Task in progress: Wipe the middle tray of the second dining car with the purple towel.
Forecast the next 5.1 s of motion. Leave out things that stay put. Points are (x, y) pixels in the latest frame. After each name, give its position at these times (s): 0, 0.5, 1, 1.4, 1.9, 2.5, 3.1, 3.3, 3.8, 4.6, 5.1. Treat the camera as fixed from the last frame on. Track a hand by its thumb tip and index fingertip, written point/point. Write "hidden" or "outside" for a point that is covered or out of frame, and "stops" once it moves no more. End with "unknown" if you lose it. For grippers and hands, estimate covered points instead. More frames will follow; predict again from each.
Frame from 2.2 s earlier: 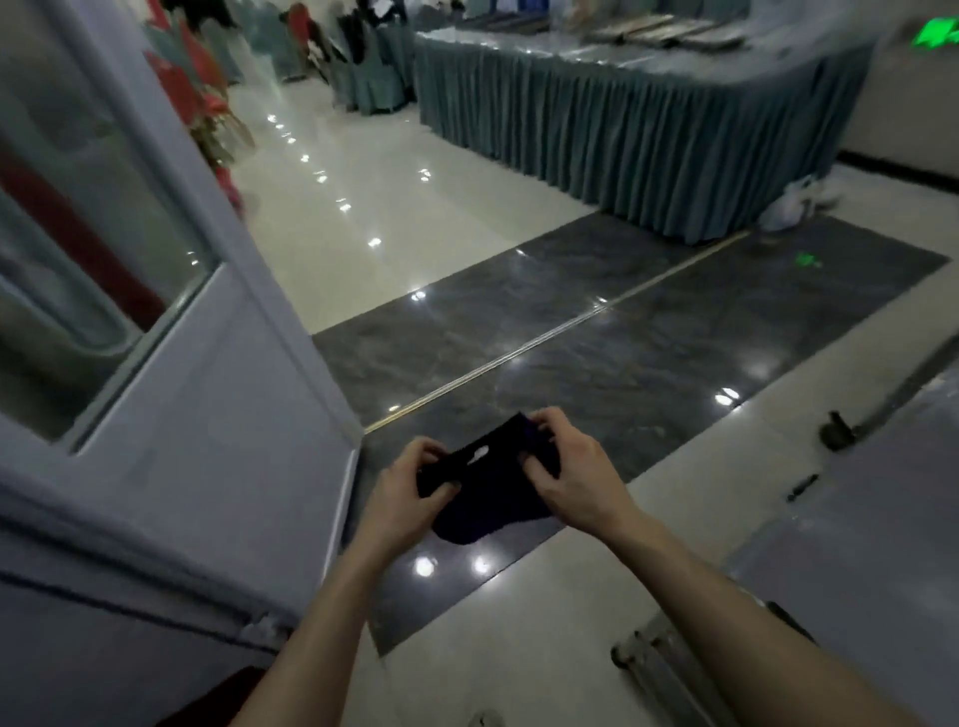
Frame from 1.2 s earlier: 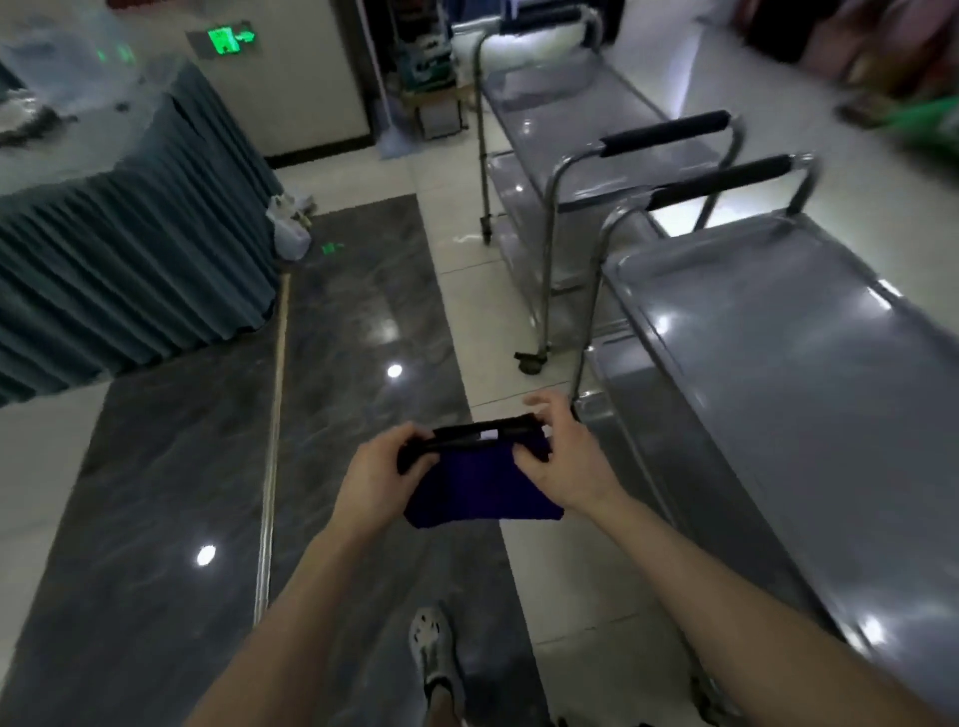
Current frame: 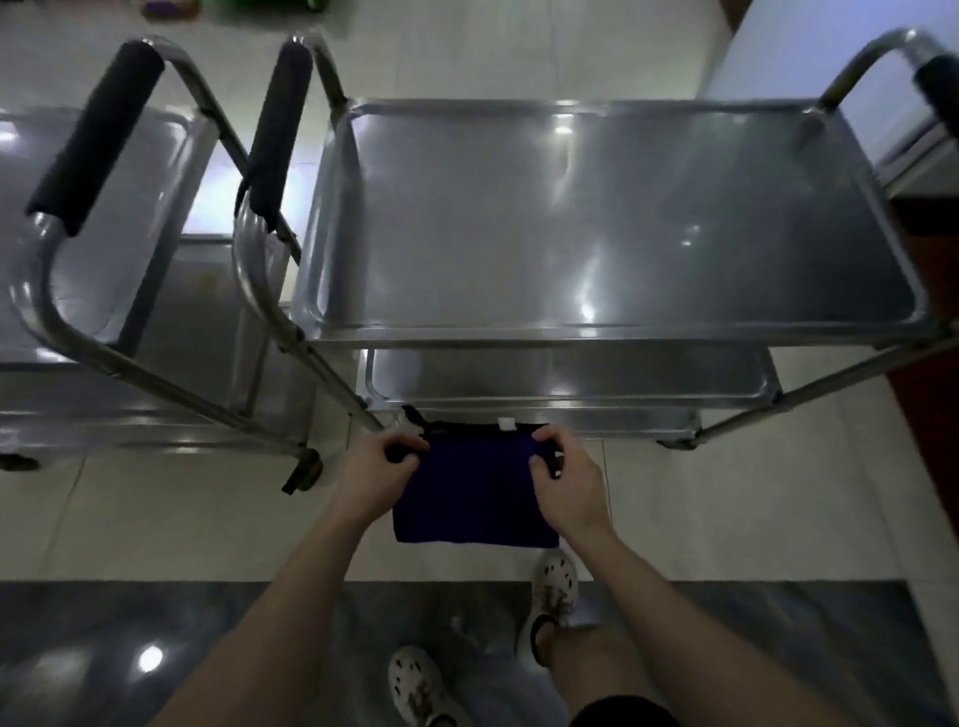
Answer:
purple towel: (475, 486) (447, 407) (434, 382) (443, 381) (413, 280) (444, 372) (435, 292) (409, 322) (556, 369) (581, 319) (505, 323)
left hand: (412, 455)/(428, 448) (412, 391)/(411, 369) (356, 406)/(329, 410) (347, 349)/(343, 371) (346, 354)/(342, 375) (353, 365)/(346, 380) (351, 365)/(352, 386) (352, 364)/(352, 387) (348, 355)/(349, 365) (470, 364)/(451, 335) (459, 346)/(443, 323)
right hand: (537, 455)/(533, 438) (491, 394)/(493, 367) (451, 387)/(463, 364) (407, 390)/(423, 355) (372, 290)/(389, 262) (414, 384)/(421, 351) (396, 302)/(416, 273) (376, 336)/(386, 305) (526, 372)/(542, 343) (549, 321)/(567, 294) (480, 343)/(476, 310)

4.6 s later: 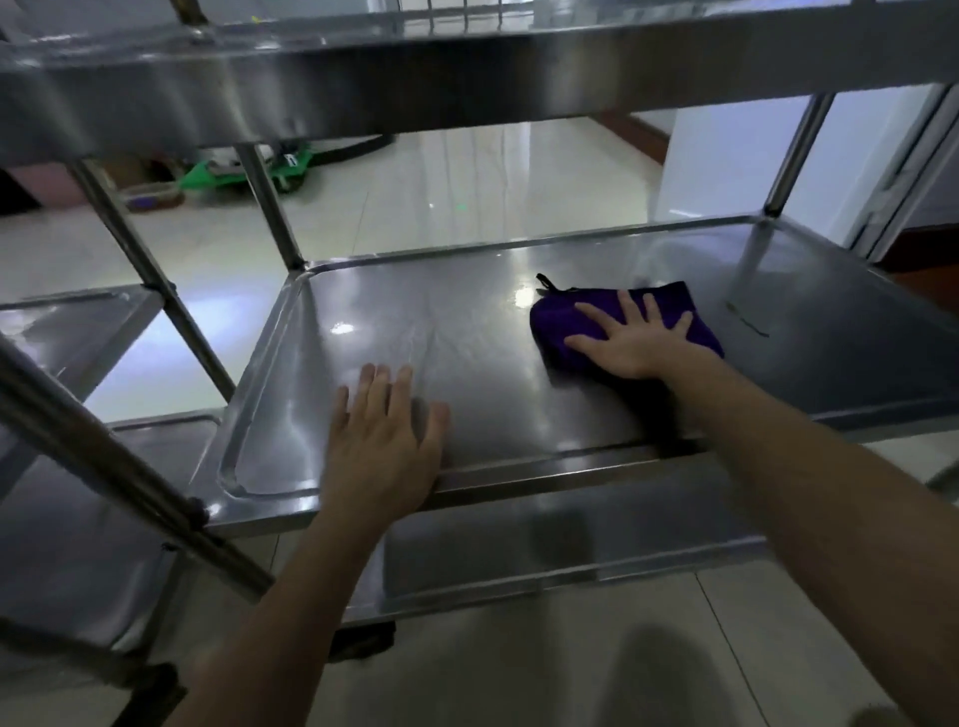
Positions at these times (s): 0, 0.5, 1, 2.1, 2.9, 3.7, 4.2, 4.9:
purple towel: (619, 330) (495, 346) (544, 382) (560, 364) (751, 355) (689, 311) (829, 306) (719, 323)
left hand: (436, 404)/(401, 366) (412, 376)/(386, 349) (444, 354)/(412, 344) (443, 344)/(406, 331) (645, 345)/(601, 322) (666, 327)/(610, 303) (655, 360)/(620, 331) (634, 319)/(588, 306)
right hand: (568, 337)/(585, 304) (454, 376)/(445, 334) (516, 414)/(478, 370) (524, 397)/(505, 348) (714, 372)/(699, 329) (647, 324)/(641, 290) (769, 309)/(773, 279) (685, 335)/(670, 300)

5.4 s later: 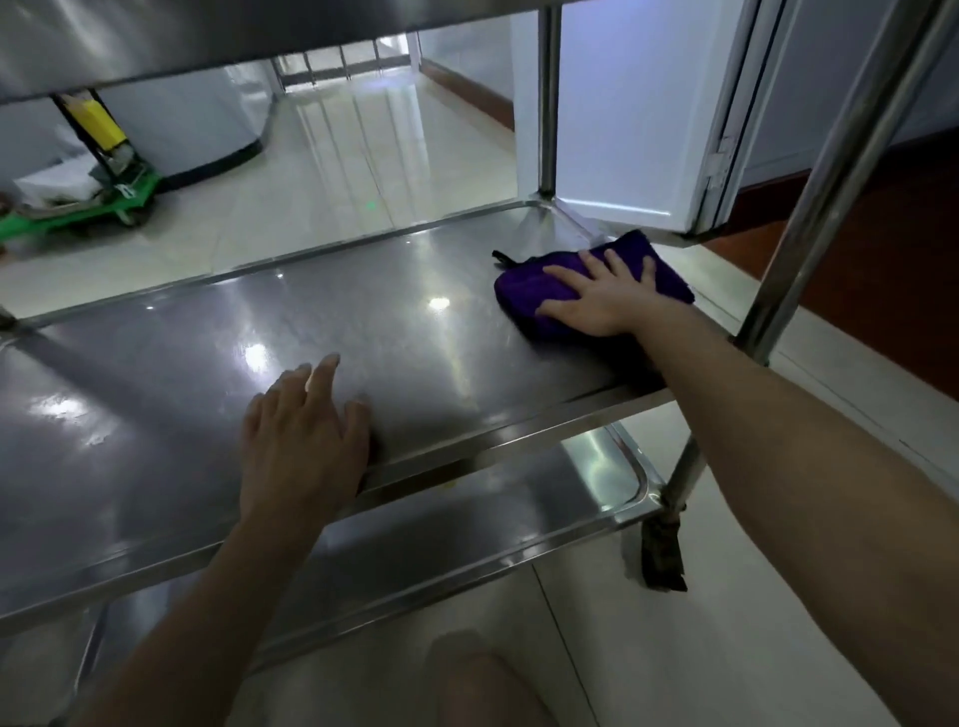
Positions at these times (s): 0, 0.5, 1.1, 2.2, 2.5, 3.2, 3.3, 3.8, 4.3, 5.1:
purple towel: (590, 285) (514, 276) (554, 359) (278, 317) (230, 367) (190, 500) (184, 500) (37, 486) (7, 434) outside
left hand: (355, 397)/(332, 361) (358, 394)/(329, 353) (330, 376)/(310, 355) (77, 477)/(70, 422) (50, 472)/(35, 423) outside outside outside outside outside
right hand: (535, 303)/(549, 268) (462, 293)/(476, 259) (501, 386)/(499, 338) (210, 351)/(243, 305) (172, 405)/(187, 358) (105, 580)/(151, 469) (91, 582)/(151, 465) outside outside (44, 505)/(39, 493)

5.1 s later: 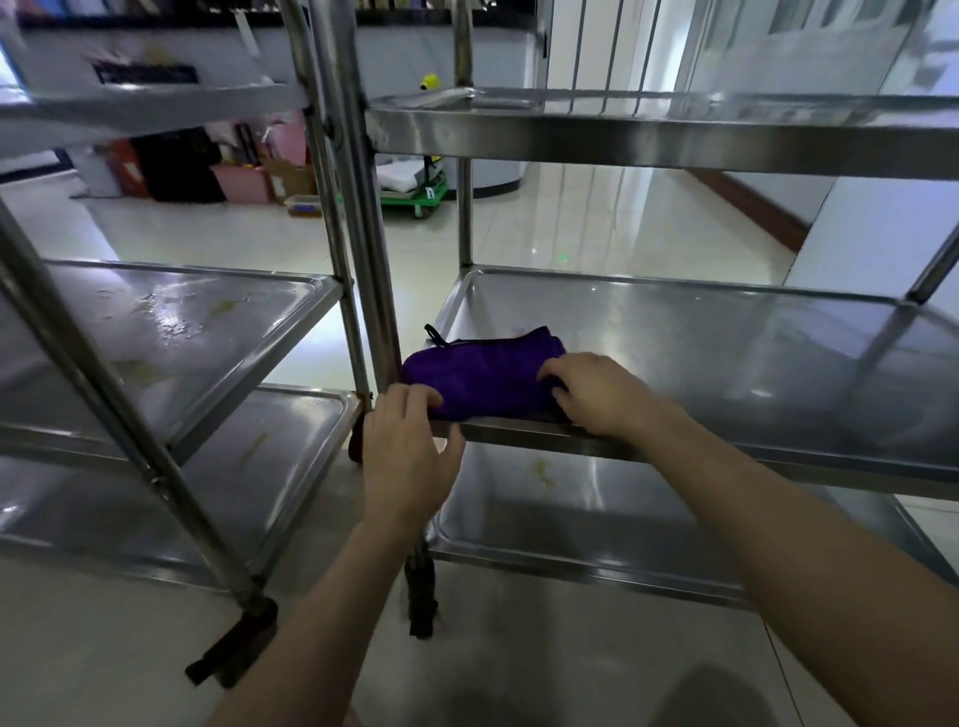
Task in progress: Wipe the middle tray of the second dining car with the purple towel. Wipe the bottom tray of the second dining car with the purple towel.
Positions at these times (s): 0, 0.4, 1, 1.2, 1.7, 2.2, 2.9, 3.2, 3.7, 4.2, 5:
purple towel: (484, 376) (553, 388) (574, 482) (545, 535) (509, 559) (534, 596) (546, 540) (526, 537) (499, 520) (491, 481) (530, 466)
left hand: (450, 425)/(439, 403) (491, 412)/(479, 393) (508, 431)/(497, 410) (486, 473)/(478, 460) (485, 583)/(495, 536) (467, 594)/(480, 577) (429, 549)/(390, 549) (435, 473)/(429, 496) (431, 466)/(428, 497) (422, 469)/(423, 487) (423, 472)/(422, 492)
right hand: (557, 388)/(541, 380) (605, 339)/(589, 332) (658, 455)/(649, 419) (625, 512)/(615, 489) (476, 551)/(506, 528) (585, 550)/(568, 549) (516, 535)/(534, 503) (484, 535)/(508, 501) (451, 523)/(481, 486) (446, 484)/(470, 453) (483, 465)/(514, 439)

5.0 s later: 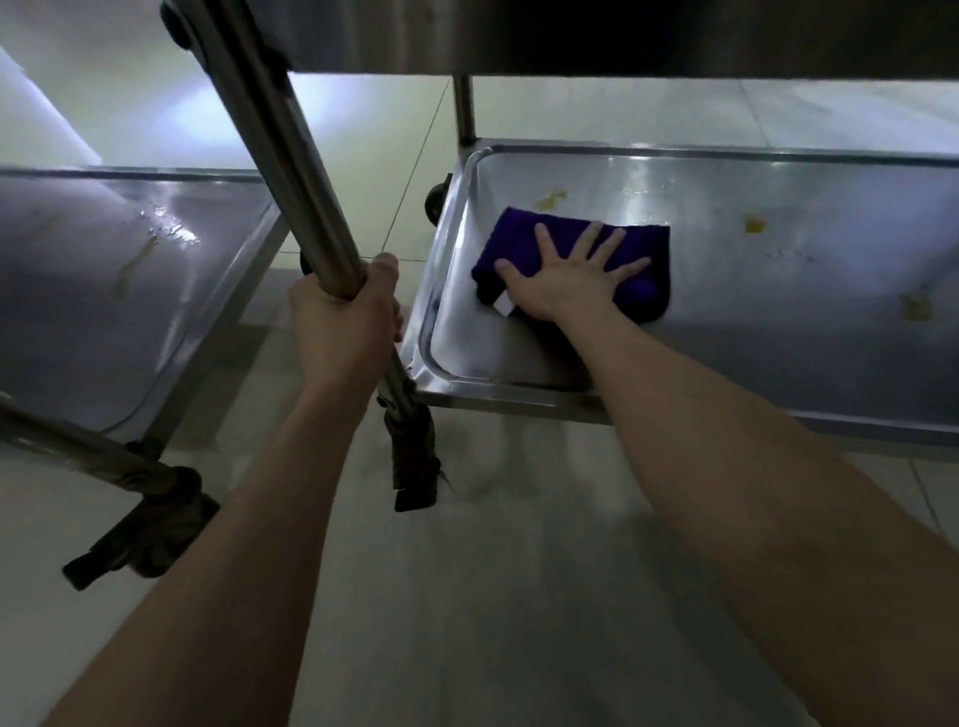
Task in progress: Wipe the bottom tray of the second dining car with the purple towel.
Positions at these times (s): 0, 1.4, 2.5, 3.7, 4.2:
purple towel: (574, 267) (513, 317) (846, 349) outside outside
left hand: (387, 259)/(386, 295) (390, 263)/(390, 297) (626, 334)/(596, 292) (634, 327)/(601, 279) (923, 354)/(863, 294)
right hand: (499, 266)/(547, 228) (463, 344)/(465, 293) (790, 351)/(795, 305) outside outside

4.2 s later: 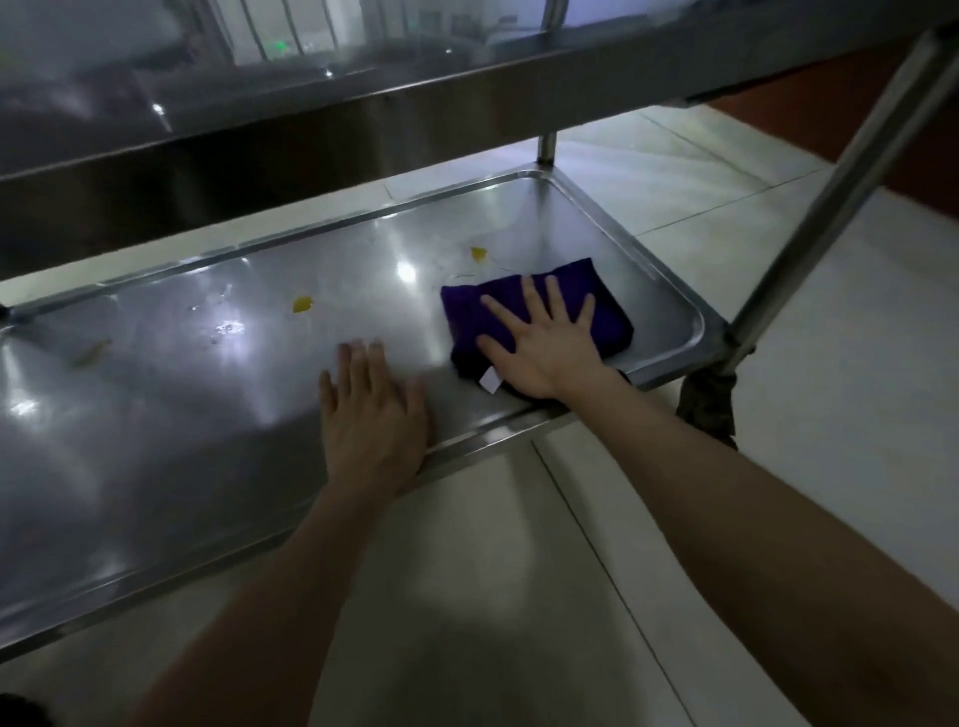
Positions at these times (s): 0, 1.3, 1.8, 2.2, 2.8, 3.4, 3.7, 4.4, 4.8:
purple towel: (536, 324) (522, 371) (606, 284) (520, 361) (457, 441) (233, 452) (165, 436) (32, 580) (220, 536)
left hand: (410, 376)/(375, 335) (408, 382)/(371, 339) (414, 380)/(376, 338) (408, 372)/(373, 331) (217, 482)/(205, 444) outside outside outside outside
right hand: (480, 336)/(489, 292) (492, 397)/(479, 352) (548, 290)/(560, 256) (487, 384)/(476, 339) (410, 486)/(403, 419) (157, 516)/(167, 442) (73, 504)/(101, 427) (22, 664)/outside (246, 580)/(169, 558)

